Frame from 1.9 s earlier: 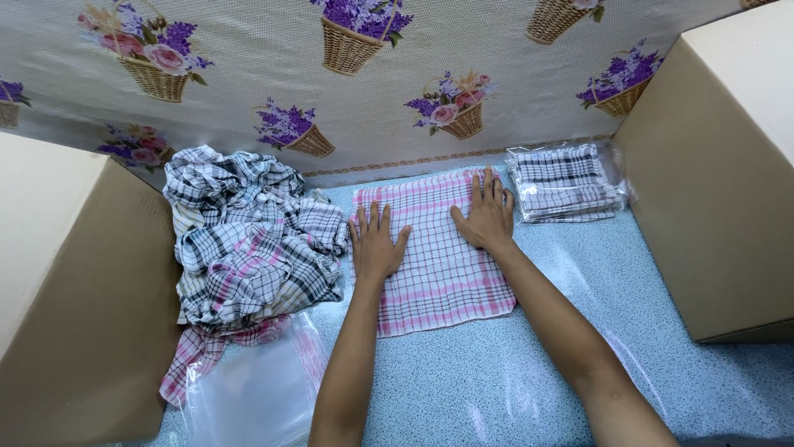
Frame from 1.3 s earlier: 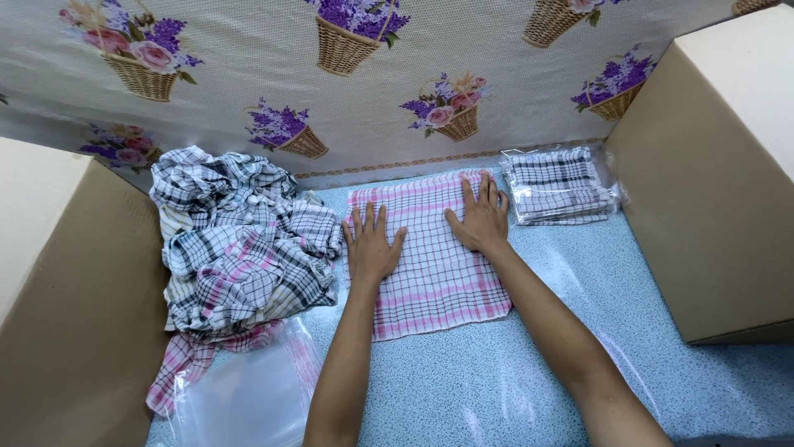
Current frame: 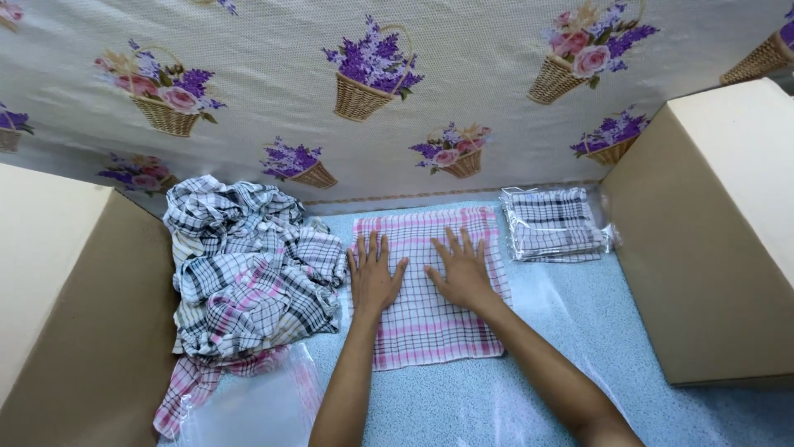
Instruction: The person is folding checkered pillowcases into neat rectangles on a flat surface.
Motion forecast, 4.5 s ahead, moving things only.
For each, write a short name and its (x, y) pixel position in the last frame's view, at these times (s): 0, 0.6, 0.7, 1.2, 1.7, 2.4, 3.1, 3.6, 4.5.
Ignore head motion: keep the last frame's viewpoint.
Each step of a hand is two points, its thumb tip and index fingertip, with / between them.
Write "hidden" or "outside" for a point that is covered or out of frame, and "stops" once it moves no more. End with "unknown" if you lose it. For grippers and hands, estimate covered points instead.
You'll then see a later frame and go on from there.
pink and white checkered cloth: (428, 287) (426, 282) (426, 282) (422, 283) (416, 270) (418, 272) (423, 277) stops
left hand: (407, 257)/(386, 238) (504, 350)/(498, 327) (509, 358)/(506, 316) (492, 327)/(501, 326) (453, 276)/(453, 273) (476, 297)/(473, 293) (409, 258)/(383, 241) stops
right hand: (426, 266)/(433, 241) (461, 236)/(453, 221) (463, 238)/(455, 226) (454, 252)/(450, 233) (455, 272)/(449, 251) (476, 284)/(470, 284) (425, 266)/(427, 244) (435, 255)/(444, 234) (424, 267)/(427, 243)

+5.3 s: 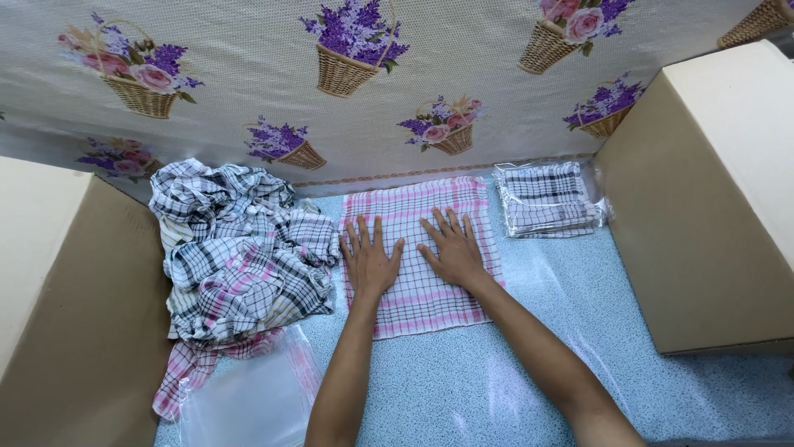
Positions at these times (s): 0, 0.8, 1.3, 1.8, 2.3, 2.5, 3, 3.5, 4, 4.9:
pink and white checkered cloth: (419, 256) (429, 282) (431, 279) (426, 269) (428, 259) stops
left hand: (403, 238)/(378, 219) (438, 283)/(430, 245) (413, 358)/(411, 272) (395, 226)/(372, 225) (425, 244)/(389, 212) (425, 251)/(378, 207) (420, 258)/(373, 201) (420, 226)/(373, 199) (402, 219)/(368, 204) (398, 220)/(375, 208)
right hand: (417, 243)/(420, 221) (440, 241)/(432, 223) (461, 228)/(461, 210) (468, 236)/(465, 214) (452, 237)/(448, 213) (452, 236)/(446, 211) (444, 231)/(438, 210) (445, 222)/(450, 206) stops

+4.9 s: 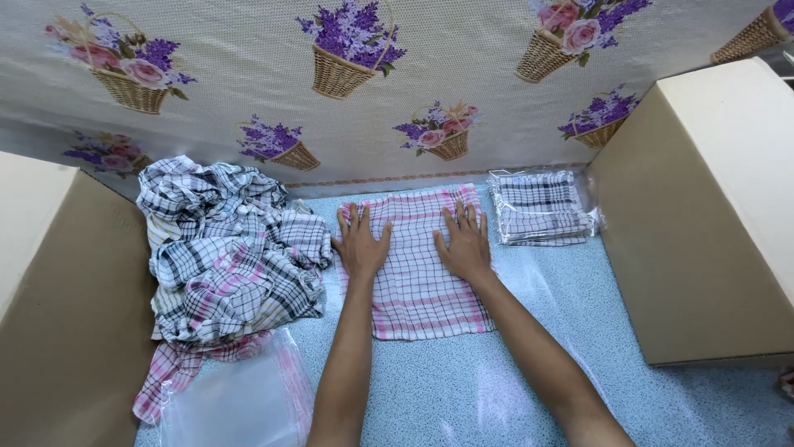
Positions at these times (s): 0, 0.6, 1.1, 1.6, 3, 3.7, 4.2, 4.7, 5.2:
left hand: (390, 223)/(367, 210) (389, 224)/(368, 210) (390, 224)/(369, 210) (389, 224)/(369, 209) (389, 224)/(369, 209) (393, 224)/(367, 206) (393, 222)/(368, 207) (382, 216)/(380, 210) (409, 252)/(385, 237)
right hand: (436, 231)/(443, 211) (435, 232)/(443, 210) (436, 231)/(444, 211) (436, 231)/(443, 211) (436, 232)/(442, 211) (413, 245)/(405, 220) (438, 225)/(446, 205) (423, 241)/(415, 221) (434, 239)/(444, 220)

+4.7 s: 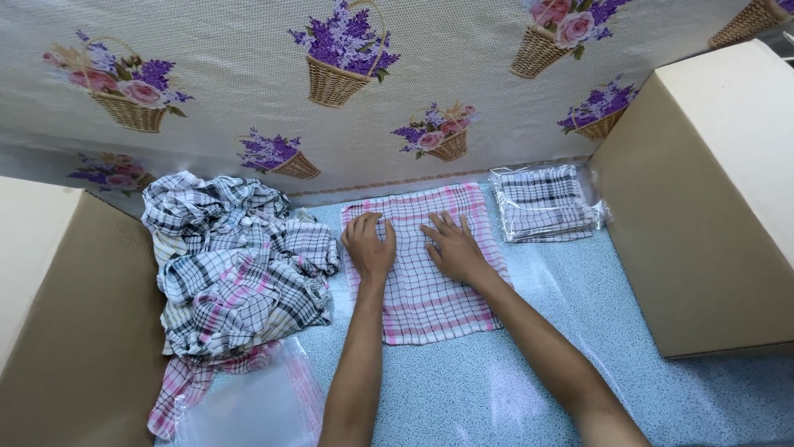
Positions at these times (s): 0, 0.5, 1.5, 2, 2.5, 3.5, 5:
left hand: (385, 222)/(382, 216) (414, 257)/(389, 243) (403, 289)/(396, 229) (379, 234)/(370, 221) (375, 235)/(364, 225) (407, 251)/(373, 217) (391, 236)/(377, 220)
right hand: (427, 245)/(419, 225) (438, 243)/(448, 222) (463, 236)/(458, 209) (453, 227)/(458, 207) (435, 310)/(421, 237) (442, 221)/(466, 201) (373, 307)/(376, 309)

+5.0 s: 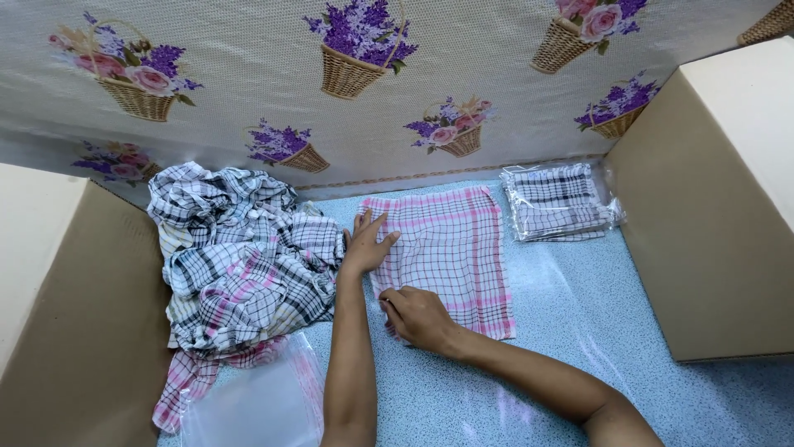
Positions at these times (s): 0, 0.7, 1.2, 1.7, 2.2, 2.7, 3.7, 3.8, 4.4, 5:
left hand: (400, 232)/(386, 216) (405, 237)/(390, 217) (399, 232)/(384, 213) (425, 236)/(394, 215) (419, 239)/(383, 214) (405, 225)/(379, 211) (411, 226)/(381, 210) stops
right hand: (382, 305)/(385, 307) (378, 334)/(371, 328) (421, 254)/(411, 242) (457, 220)/(464, 207) (461, 215)/(482, 200) (461, 213)/(477, 193) (454, 223)/(471, 202) (454, 223)/(471, 203) (437, 233)/(442, 213) (447, 227)/(455, 206)

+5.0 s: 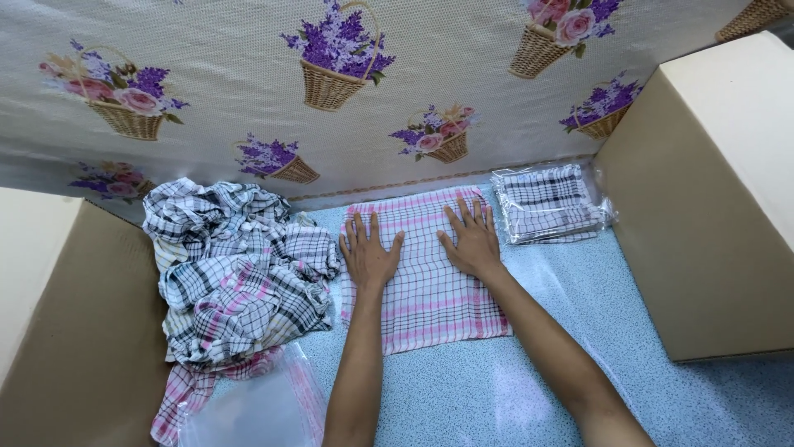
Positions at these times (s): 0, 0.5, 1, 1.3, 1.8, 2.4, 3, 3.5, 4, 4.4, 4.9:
left hand: (402, 232)/(374, 216) (401, 231)/(373, 214) (409, 234)/(380, 214) (414, 244)/(388, 210) (404, 270)/(387, 248) (435, 302)/(411, 233) (402, 263)/(393, 244) (389, 257)/(366, 243) (391, 267)/(381, 226) stops
right hand: (437, 230)/(445, 209) (433, 233)/(446, 211) (441, 237)/(455, 203) (427, 251)/(430, 226) (443, 238)/(455, 216) (441, 238)/(441, 219) (463, 229)/(453, 208) (461, 233)/(457, 204) (457, 214)/(458, 201) (458, 222)/(458, 215) (467, 205)/(468, 193)

